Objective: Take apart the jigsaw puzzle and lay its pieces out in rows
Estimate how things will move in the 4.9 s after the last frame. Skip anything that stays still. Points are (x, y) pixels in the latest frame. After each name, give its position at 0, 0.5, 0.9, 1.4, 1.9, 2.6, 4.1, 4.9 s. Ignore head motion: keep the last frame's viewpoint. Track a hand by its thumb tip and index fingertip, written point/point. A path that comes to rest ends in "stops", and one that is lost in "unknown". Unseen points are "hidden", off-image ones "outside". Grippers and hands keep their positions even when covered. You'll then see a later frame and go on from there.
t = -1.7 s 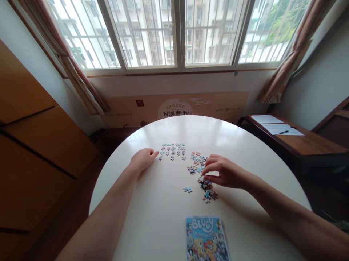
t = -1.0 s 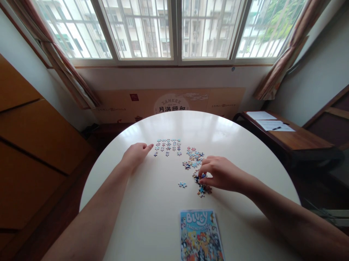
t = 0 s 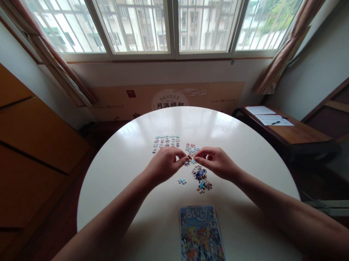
small multicolored jigsaw piece: (191, 158) (155, 149) (159, 151) (160, 151) (159, 152) hidden hidden (160, 151)
dark and white jigsaw piece: hidden hidden hidden hidden hidden (205, 176) (169, 170) (171, 162)
left hand: (187, 158)/(187, 161) (155, 150)/(151, 156) (155, 148)/(152, 152) (157, 152)/(160, 152) (159, 151)/(160, 152) (177, 166)/(178, 167) (165, 169)/(168, 170) (170, 173)/(171, 163)
right hand: (195, 160)/(194, 161) (200, 155)/(198, 155) (202, 153)/(199, 153) (202, 153)/(199, 154) (202, 166)/(198, 167) (210, 178)/(208, 183) (191, 183)/(189, 185) (195, 181)/(192, 184)

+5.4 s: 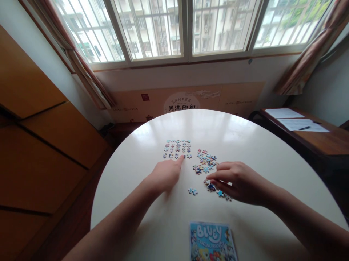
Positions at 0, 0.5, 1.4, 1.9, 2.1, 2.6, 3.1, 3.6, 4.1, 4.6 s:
left hand: (179, 168)/(182, 155) (179, 169)/(182, 155) (187, 171)/(198, 166) (187, 175)/(201, 170) (186, 176)/(202, 171) (193, 173)/(202, 172) (194, 178)/(203, 178) (192, 178)/(203, 180) (189, 174)/(200, 176) (193, 176)/(205, 179)
right hand: (213, 182)/(207, 183) (219, 155)/(214, 152) (213, 153)/(206, 148) (222, 151)/(210, 157) (218, 154)/(209, 161) (221, 155)/(212, 163) (216, 165)/(210, 175) (218, 161)/(210, 170) (213, 173)/(205, 180) (222, 159)/(214, 169)

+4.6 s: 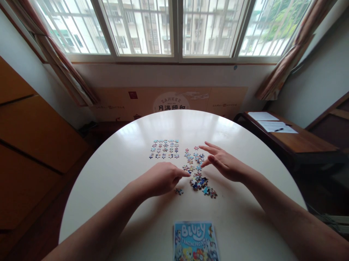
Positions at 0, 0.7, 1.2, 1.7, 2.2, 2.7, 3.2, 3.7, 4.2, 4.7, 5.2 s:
pale blue jigsaw piece: hidden hidden hidden hidden hidden (202, 171) (204, 164) (193, 167) (175, 165) stops
left hand: (179, 177)/(192, 179) (190, 186)/(197, 179) (191, 187)/(194, 185) (189, 190)/(191, 186) (185, 187)/(190, 187) (185, 182)/(195, 177) (183, 176)/(188, 171) (192, 168)/(193, 170) (174, 163)/(175, 164) (175, 165)/(175, 165) (174, 163)/(178, 164)
right hand: (207, 159)/(201, 169) (201, 177)/(197, 176) (201, 177)/(198, 176) (203, 177)/(200, 174) (204, 177)/(201, 176) (205, 174)/(202, 173) (206, 168)/(205, 168) (193, 172)/(195, 173) (206, 153)/(205, 159) stops

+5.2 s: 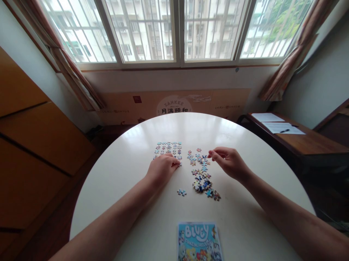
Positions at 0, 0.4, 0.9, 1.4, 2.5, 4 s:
purple-blue jigsaw piece: hidden hidden (206, 184) (208, 183) (172, 165) hidden
left hand: (178, 164)/(181, 165) (176, 163)/(178, 163) (193, 186)/(195, 180) (200, 190)/(200, 184) (171, 164)/(171, 165) (190, 187)/(194, 184)
right hand: (209, 152)/(209, 159) (209, 156)/(208, 162) (210, 190)/(202, 186) (210, 188)/(209, 185) (205, 167)/(202, 168) (214, 180)/(208, 181)

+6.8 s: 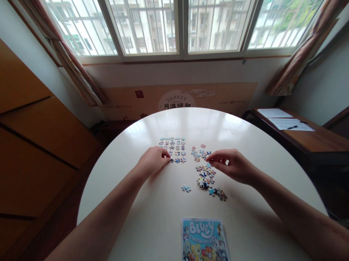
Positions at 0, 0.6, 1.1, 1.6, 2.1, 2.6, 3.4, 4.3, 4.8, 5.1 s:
blue multicolored jigsaw piece: hidden hidden hidden hidden hidden (223, 176) (203, 170) (158, 157) (161, 162) (163, 160)
left hand: (169, 160)/(169, 160) (169, 157)/(169, 159) (172, 153)/(171, 156) (172, 154)/(171, 156) (171, 154)/(171, 156) (175, 158)/(176, 160) (202, 172)/(202, 173) (158, 160)/(157, 156) (160, 163)/(153, 164) (163, 161)/(157, 167)
right hand: (210, 163)/(206, 163) (213, 166)/(208, 167) (219, 173)/(211, 173) (222, 170)/(218, 171) (216, 172)/(210, 170) (230, 180)/(224, 178) (206, 173)/(199, 159) (216, 155)/(213, 137) (217, 155)/(210, 145) (217, 156)/(209, 150)

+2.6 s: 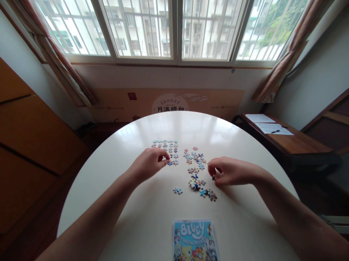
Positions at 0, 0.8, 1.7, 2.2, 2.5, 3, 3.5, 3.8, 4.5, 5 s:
blue multicolored jigsaw piece: (214, 178) (195, 172) (151, 161) (154, 165) (155, 164) (156, 163) (156, 163) (156, 163) (156, 163) hidden
dark jigsaw piece: hidden hidden hidden hidden hidden hidden hidden hidden (207, 182) (196, 167)
left hand: (168, 161)/(169, 163) (194, 174)/(194, 175) (151, 163)/(149, 159) (153, 166)/(145, 167) (156, 164)/(150, 170) (156, 163)/(152, 170) (161, 158)/(150, 168) (187, 179)/(163, 183) unknown
right hand: (221, 181)/(215, 180) (197, 175)/(191, 162) (208, 157)/(204, 141) (208, 158)/(202, 148) (208, 158)/(201, 153) (209, 158)/(202, 157) (206, 170)/(199, 169) (206, 174)/(200, 174) (213, 184)/(211, 186) (197, 172)/(197, 170)

